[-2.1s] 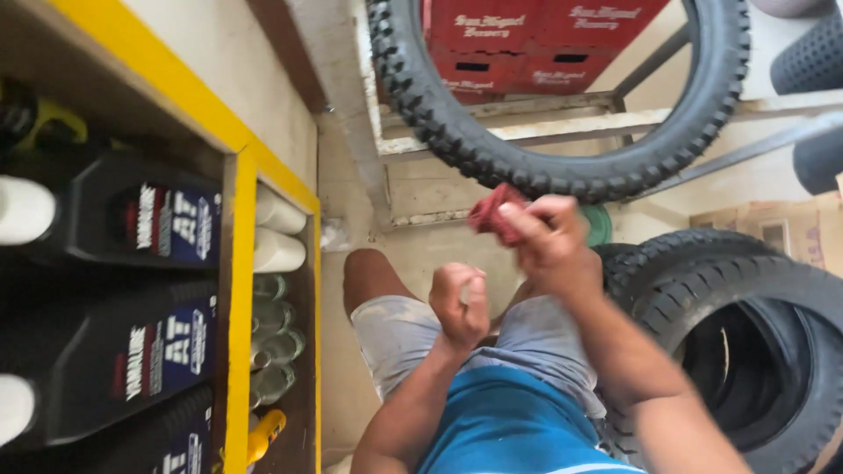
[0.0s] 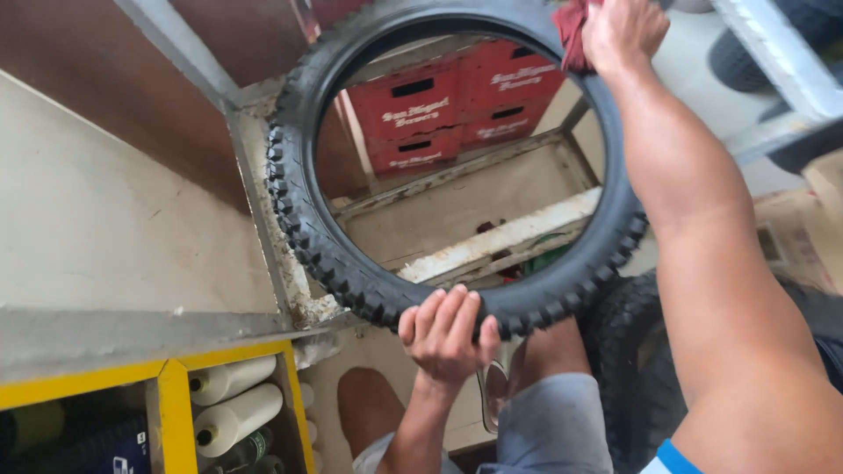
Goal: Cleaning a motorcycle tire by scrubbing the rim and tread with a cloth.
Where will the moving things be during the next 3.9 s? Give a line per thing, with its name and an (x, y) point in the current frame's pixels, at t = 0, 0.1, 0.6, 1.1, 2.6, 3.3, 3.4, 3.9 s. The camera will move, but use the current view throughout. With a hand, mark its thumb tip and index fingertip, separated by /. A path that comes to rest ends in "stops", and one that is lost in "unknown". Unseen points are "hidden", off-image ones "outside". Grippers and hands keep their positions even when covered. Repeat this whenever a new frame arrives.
red cloth: (570, 34) (606, 70) (678, 265) (675, 217) hidden (310, 244) (348, 258) (588, 341)
left hand: (491, 319)/(475, 295) (496, 329)/(480, 306) (506, 350)/(486, 325) (374, 239)/(351, 230) (361, 243)/(338, 222) (353, 271)/(294, 239) (344, 276)/(337, 245) (418, 311)/(409, 297)
right hand: (605, 14)/(622, 19) (637, 47)/(643, 59) (698, 256)/(704, 261) (686, 216)/(676, 221) outside (324, 268)/(319, 272) (348, 296)/(344, 299) (593, 369)/(584, 361)

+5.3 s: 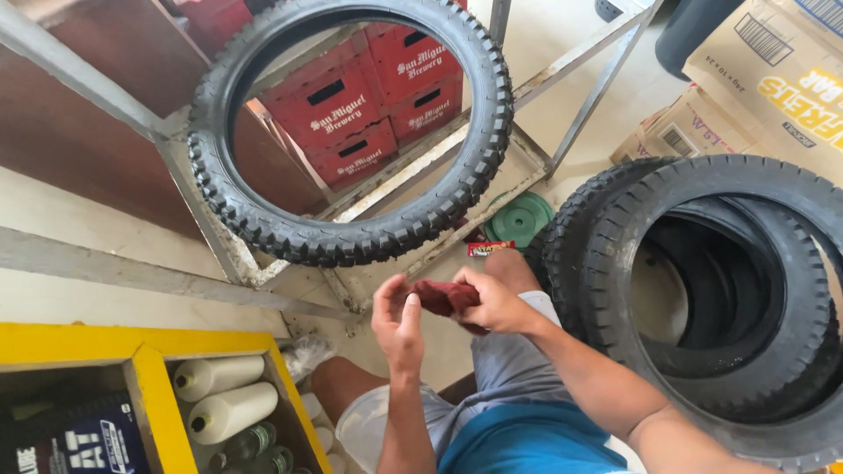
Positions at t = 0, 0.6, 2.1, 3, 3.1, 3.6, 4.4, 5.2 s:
red cloth: (444, 299) (467, 276) (504, 79) (532, 97) (532, 78) (524, 85) (510, 66) (516, 113)
left hand: (418, 294)/(403, 276) (448, 281)/(451, 264) (335, 202)/(321, 196) (332, 203)/(320, 200) stops
right hand: (452, 321)/(447, 295) (486, 264)/(467, 245) (509, 83)/(509, 80) (537, 91)/(534, 92) (535, 80)/(538, 80) (534, 83)/(520, 71) (516, 65)/(502, 54) (522, 120)/(510, 105)

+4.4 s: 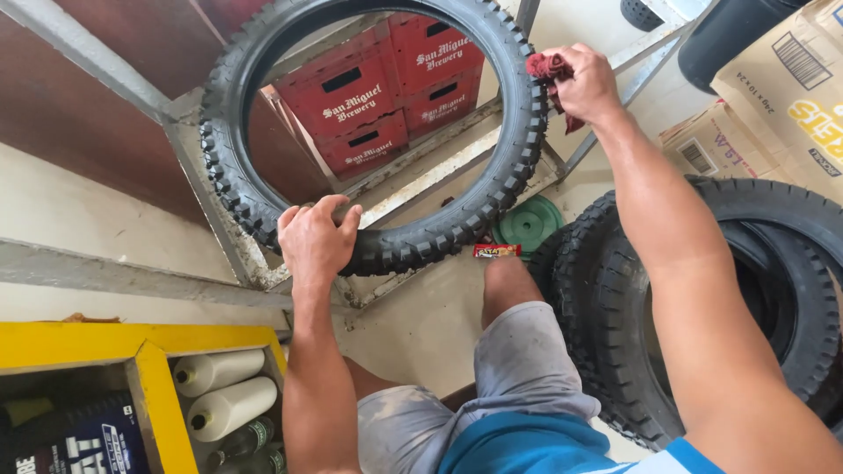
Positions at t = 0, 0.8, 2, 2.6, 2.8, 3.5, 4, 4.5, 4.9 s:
red cloth: (549, 71) (552, 121) (538, 127) (544, 180) (529, 178) (526, 182) (515, 171) (501, 179) (512, 224)
right hand: (556, 71)/(542, 58) (557, 129)/(547, 113) (550, 123)/(535, 112) (533, 184)/(542, 170) (525, 185)/(530, 176) (518, 189)/(527, 190) (513, 181)/(523, 179) (500, 180)/(500, 171) (511, 232)/(519, 221)

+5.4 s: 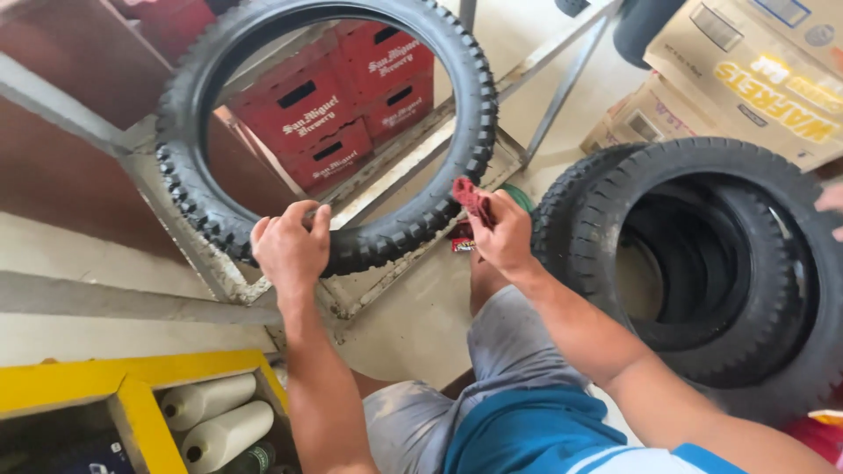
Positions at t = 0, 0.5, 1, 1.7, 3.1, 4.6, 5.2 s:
red cloth: (470, 199) (471, 204) (420, 194) (433, 217) (405, 243) (388, 261) (384, 253)
right hand: (466, 209)/(471, 196) (466, 213)/(470, 205) (426, 192)/(419, 184) (439, 227)/(435, 208) (419, 260)/(408, 228) (398, 271)/(390, 242) (390, 270)/(388, 236)

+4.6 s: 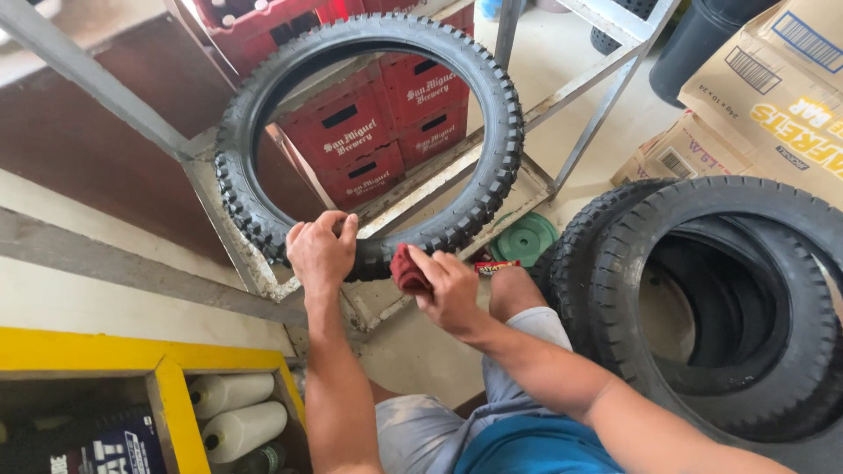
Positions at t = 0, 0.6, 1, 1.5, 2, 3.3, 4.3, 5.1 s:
red cloth: (408, 270) (405, 263) (429, 321) (411, 334) (413, 271) (391, 275) (396, 275) (447, 229)
left hand: (355, 219)/(346, 224) (353, 220)/(345, 224) (345, 218)/(341, 218) (424, 329)/(399, 307) (398, 222)/(386, 215) (399, 276)/(383, 268) (396, 273)/(384, 265) (441, 233)/(438, 215)
right hand: (417, 281)/(412, 253) (410, 279)/(410, 247) (428, 325)/(425, 302) (443, 356)/(415, 319) (437, 196)/(442, 187) (443, 197)/(447, 197) stops

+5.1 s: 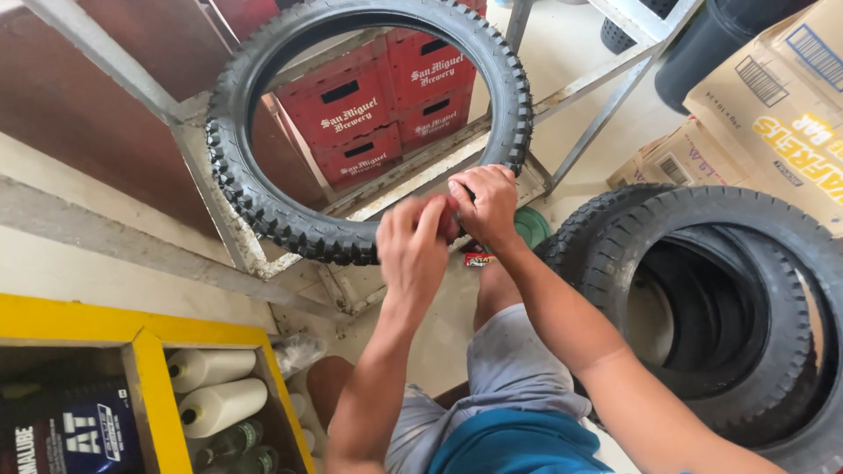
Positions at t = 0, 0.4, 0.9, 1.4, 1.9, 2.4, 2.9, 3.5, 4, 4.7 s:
red cloth: (449, 216) (433, 225) (411, 238) (388, 251) (477, 192) (428, 207) (508, 107) (466, 17) (491, 52) (449, 205)
left hand: (442, 220)/(441, 200) (424, 236)/(427, 221) (289, 212)/(301, 208) (445, 220)/(459, 206) (415, 176)/(420, 152) (378, 202)/(363, 193) (378, 200)/(362, 190) (382, 188)/(363, 186) (382, 192)/(364, 192) (380, 201)/(363, 200)
right hand: (449, 182)/(451, 181) (452, 183)/(452, 183) (451, 183)/(453, 185) (457, 180)/(455, 176) (475, 166)/(476, 142) (412, 223)/(415, 211) (507, 115)/(508, 103) (465, 11)/(468, 16) (493, 51)/(501, 60) (439, 214)/(446, 213)

